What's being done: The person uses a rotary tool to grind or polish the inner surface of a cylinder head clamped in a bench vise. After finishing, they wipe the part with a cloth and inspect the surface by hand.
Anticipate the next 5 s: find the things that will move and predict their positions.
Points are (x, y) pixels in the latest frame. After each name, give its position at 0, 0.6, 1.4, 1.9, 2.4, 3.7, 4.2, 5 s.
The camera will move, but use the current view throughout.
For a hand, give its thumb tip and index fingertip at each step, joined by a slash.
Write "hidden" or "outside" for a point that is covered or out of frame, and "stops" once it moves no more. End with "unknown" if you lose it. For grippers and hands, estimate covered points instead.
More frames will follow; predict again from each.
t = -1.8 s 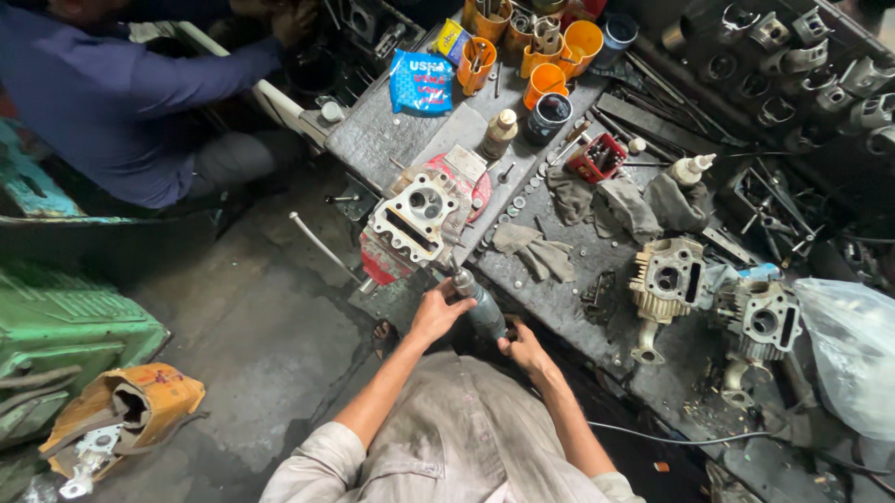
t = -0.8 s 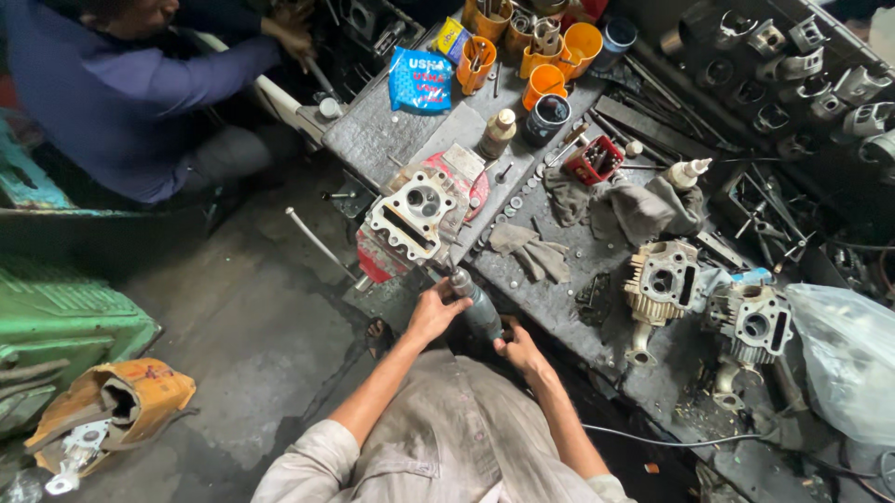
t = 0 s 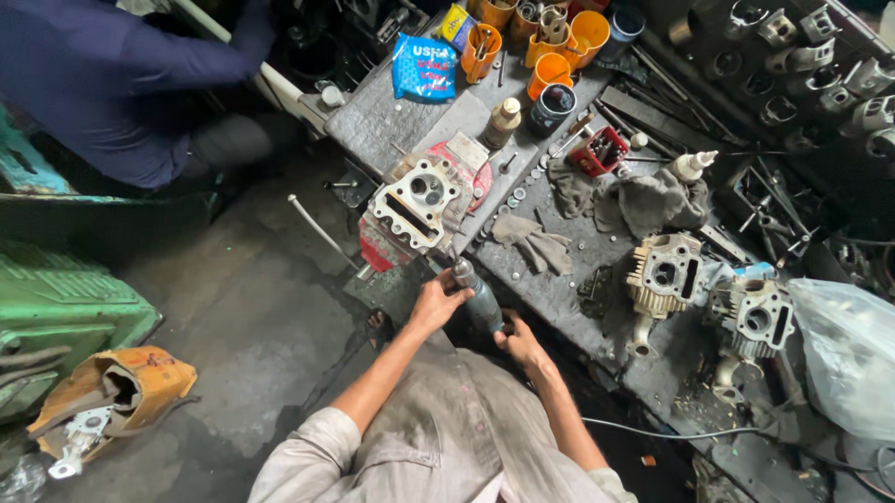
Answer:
teal electric drill: (482, 305) (485, 306) (483, 309) (483, 307) (483, 306) (510, 308) (554, 277) (575, 254)
short thin black tube: (452, 251) (453, 253) hidden hidden hidden (509, 229) (516, 313) (491, 316)
left hand: (472, 295)/(466, 277) (472, 294)/(464, 274) (475, 293)/(468, 276) (476, 290)/(467, 272) (476, 289)/(469, 272) (530, 231)/(517, 264) (501, 324)/(483, 340) (475, 316)/(480, 309)
right hand: (495, 338)/(500, 312) (496, 338)/(501, 313) (507, 315)/(492, 326) (502, 323)/(491, 324) (497, 339)/(492, 319) (507, 361)/(507, 322) (537, 336)/(535, 311) (508, 300)/(520, 269)

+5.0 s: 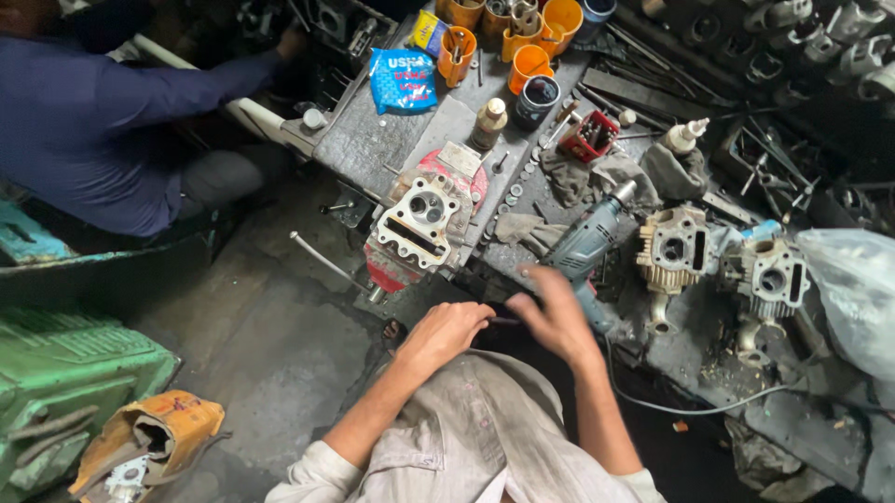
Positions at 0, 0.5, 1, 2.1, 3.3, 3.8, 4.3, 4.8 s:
short thin black tube: (501, 320) (459, 230) (446, 246) hidden hidden hidden hidden hidden
left hand: (485, 323)/(490, 315) (418, 265)/(413, 199) (399, 261)/(405, 192) (399, 262)/(422, 185) (448, 299)/(451, 281) (442, 249)/(463, 234) (446, 253)/(462, 243) (447, 271)/(464, 262)
right hand: (516, 302)/(524, 269) (471, 239)/(465, 229) (446, 252)/(444, 242) (440, 255)/(438, 237) (467, 250)/(465, 237) (440, 248)/(487, 218) (451, 233)/(490, 208) (471, 208)/(506, 192)

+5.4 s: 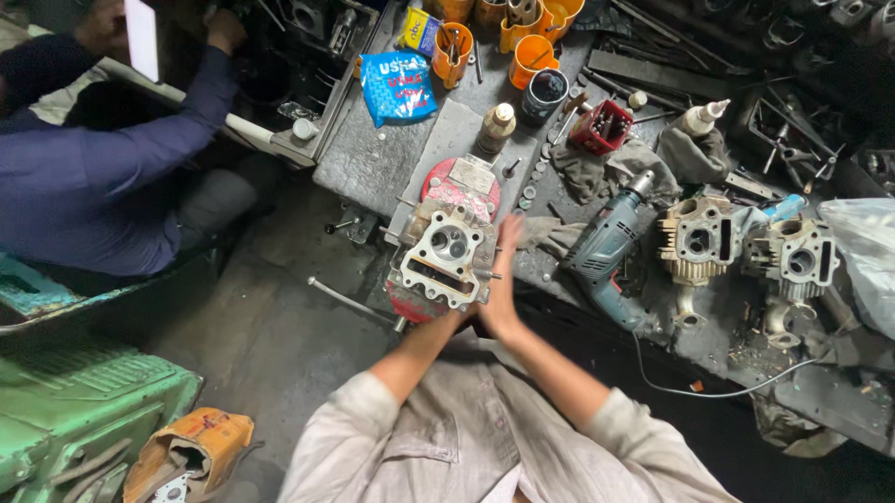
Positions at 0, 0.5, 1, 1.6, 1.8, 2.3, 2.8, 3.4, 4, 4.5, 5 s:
steel engine valve: (457, 249) (467, 246) (479, 243) (461, 239) (461, 235) (452, 249) (454, 252) (464, 267) (455, 262) (456, 252) (459, 248)
left hand: (468, 262)/(482, 248) (470, 257)/(485, 243) (487, 262)/(502, 249) (474, 262)/(489, 247) (474, 254)/(488, 239) (474, 279)/(492, 262) (475, 280)/(496, 260) (475, 269)/(499, 262) (477, 286)/(499, 275) (473, 282)/(496, 272) (467, 266)/(488, 257)
right hand: (498, 231)/(521, 204) (480, 256)/(503, 220) (485, 242)/(529, 205) (495, 219)/(525, 192) (480, 236)/(513, 203) (485, 227)/(516, 194) (507, 222)/(536, 196) (493, 260)/(514, 231) (496, 230)/(525, 204) (507, 218)/(537, 194) (468, 252)/(511, 212)

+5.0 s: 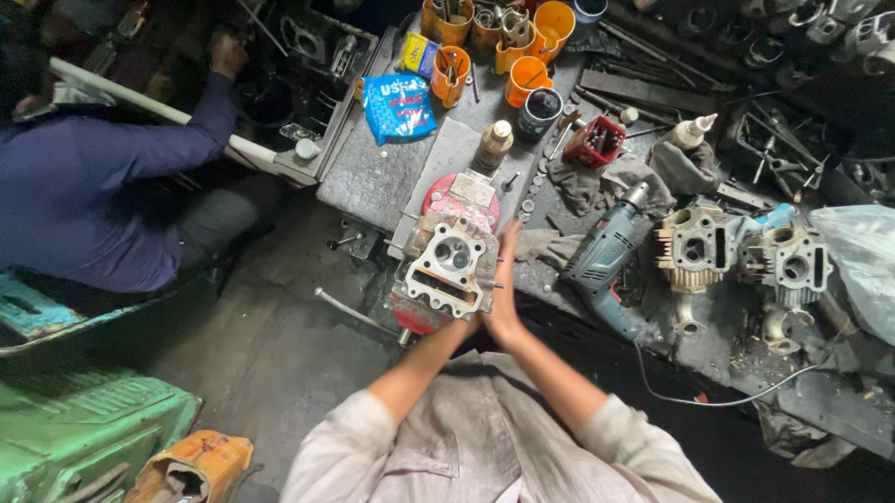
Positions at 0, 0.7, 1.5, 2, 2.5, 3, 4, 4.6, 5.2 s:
left hand: (467, 278)/(488, 268) (476, 290)/(497, 280) (479, 294)/(501, 288) (476, 293)/(497, 285) (472, 285)/(490, 277) (471, 281)/(488, 273) (477, 297)/(494, 288) (475, 285)/(491, 274) (474, 287)/(490, 277)
right hand: (470, 263)/(510, 223) (505, 219)/(536, 194) (505, 233)/(535, 206) (498, 239)/(525, 213) (474, 266)/(511, 229) (478, 275)/(494, 237) (489, 232)/(525, 204) (465, 265)/(502, 222) (469, 256)/(504, 216)

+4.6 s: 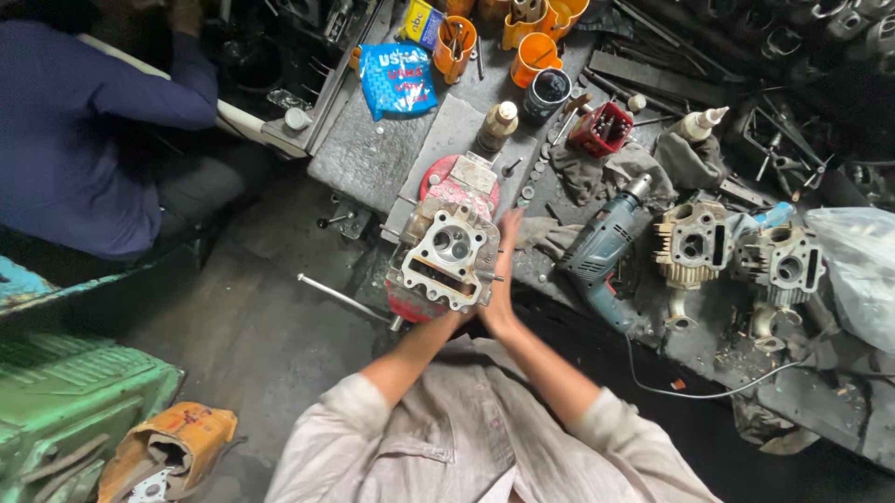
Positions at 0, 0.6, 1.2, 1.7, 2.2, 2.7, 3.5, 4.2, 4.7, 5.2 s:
short thin black tube: hidden hidden hidden hidden hidden hidden (528, 150) (549, 141) stops
left hand: (467, 268)/(484, 257) (467, 270)/(483, 260) (478, 277)/(494, 266) (465, 271)/(481, 259) (471, 338)/(473, 308) (477, 218)/(480, 182) (456, 225)/(464, 203) (425, 260)/(437, 236) (441, 262)/(455, 243) (267, 243)/(270, 214)
right hand: (459, 249)/(500, 207) (465, 240)/(502, 200) (508, 216)/(535, 186) (462, 262)/(495, 224) (489, 256)/(483, 236) (463, 278)/(472, 279) (525, 167)/(530, 149) (486, 262)/(474, 253) (484, 267)/(470, 261) (605, 231)/(602, 228)

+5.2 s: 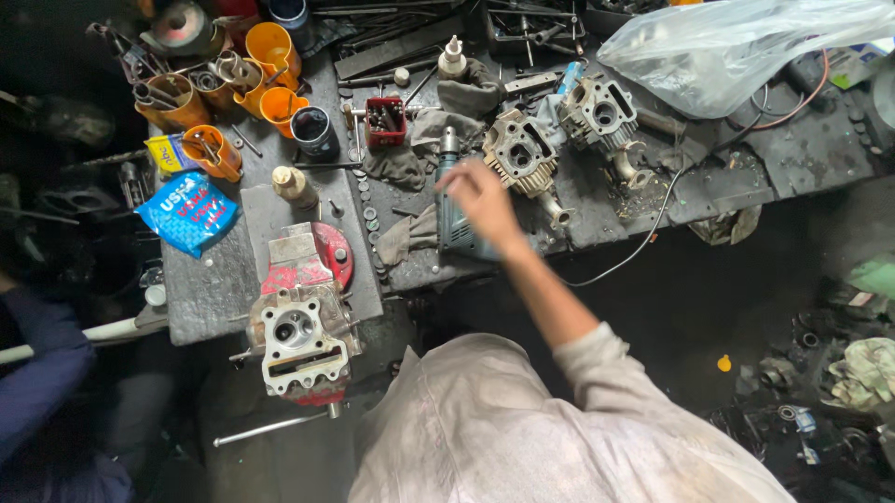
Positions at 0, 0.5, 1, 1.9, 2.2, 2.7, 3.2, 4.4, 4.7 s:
steel engine valve: hidden hidden outside (458, 289) (455, 279) (433, 307) (455, 281) (636, 152) (546, 218)
frayed blue-grey cloth: (551, 112) (548, 101) (573, 26) (428, 294) (436, 308) (512, 218) (421, 290) (528, 253) (457, 278)
left hand: (132, 439)/(118, 412) (156, 437)/(144, 408) outside/(183, 477) (442, 327)/(422, 306) (433, 316)/(424, 299) (417, 346)/(392, 328) (439, 323)/(419, 308) (462, 377)/(456, 366) (441, 357)/(403, 327)
right hand: (453, 186)/(450, 185) (558, 83)/(561, 76) outside (439, 288)/(415, 280) (440, 316)/(428, 294) (523, 179)/(503, 176) (451, 270)/(418, 255) (601, 146)/(580, 146) (508, 213)/(487, 215)

